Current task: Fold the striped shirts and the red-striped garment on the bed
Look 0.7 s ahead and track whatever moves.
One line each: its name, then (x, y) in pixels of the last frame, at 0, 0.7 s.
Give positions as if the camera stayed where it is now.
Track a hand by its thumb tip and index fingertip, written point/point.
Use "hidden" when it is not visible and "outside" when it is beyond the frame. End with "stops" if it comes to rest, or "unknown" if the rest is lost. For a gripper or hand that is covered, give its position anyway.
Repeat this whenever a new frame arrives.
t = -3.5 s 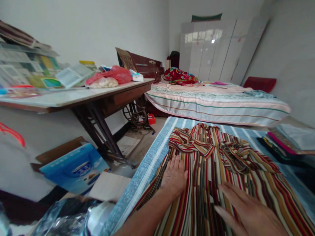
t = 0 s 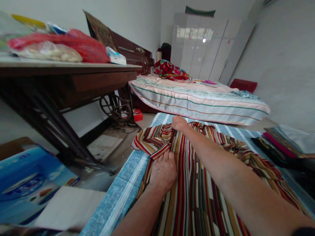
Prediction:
red, tan and brown striped shirt: (199, 187) (193, 184)

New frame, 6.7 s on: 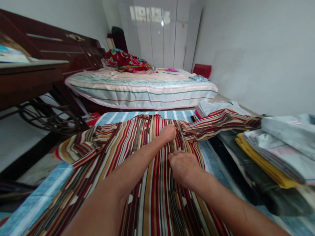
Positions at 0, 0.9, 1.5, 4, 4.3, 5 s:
red, tan and brown striped shirt: (140, 184) (136, 185) (136, 185) (136, 185) (136, 185) (150, 175)
left hand: (177, 131)/(176, 131) (176, 146)/(172, 139) (164, 146)/(156, 139) (164, 147)/(155, 138) (163, 147)/(158, 139) (163, 147)/(159, 140)

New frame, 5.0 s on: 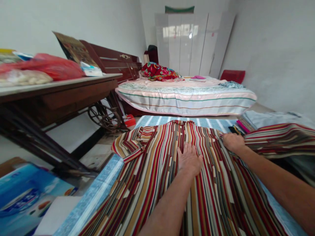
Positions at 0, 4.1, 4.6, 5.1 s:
red, tan and brown striped shirt: (181, 180) (178, 190) stops
left hand: (201, 153)/(194, 145) (206, 156)/(196, 146) (228, 187)/(215, 167) (247, 219)/(230, 192)
right hand: (224, 137)/(224, 137) outside outside unknown

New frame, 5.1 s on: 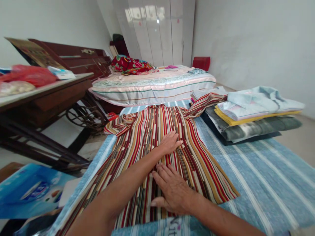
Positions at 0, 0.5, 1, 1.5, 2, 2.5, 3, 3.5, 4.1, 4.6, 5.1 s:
left hand: (182, 141)/(179, 136) (187, 190)/(184, 169) (195, 195)/(189, 171) (199, 199)/(190, 172) unknown
right hand: (154, 204)/(154, 174) (202, 182)/(205, 163) (202, 184)/(205, 163) (201, 184)/(204, 165) (198, 174)/(202, 159) (197, 173)/(203, 157) (196, 171)/(202, 157) (195, 164)/(199, 150) (186, 142)/(190, 133) stops

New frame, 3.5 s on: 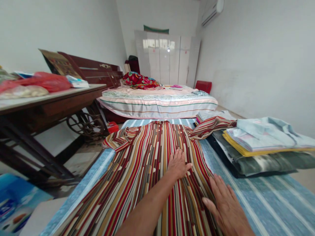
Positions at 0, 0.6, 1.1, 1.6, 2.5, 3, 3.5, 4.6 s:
left hand: (192, 163)/(184, 152) (187, 151)/(182, 148) (186, 146)/(177, 140) (189, 142)/(180, 137) (194, 140)/(186, 135) (197, 143)/(188, 138) unknown
right hand: (205, 199)/(208, 180) (192, 167)/(196, 157) (191, 166)/(195, 156) (190, 166)/(194, 156) (190, 164)/(194, 154) (190, 163)/(194, 154) (191, 163)/(197, 154) (191, 141)/(191, 139)

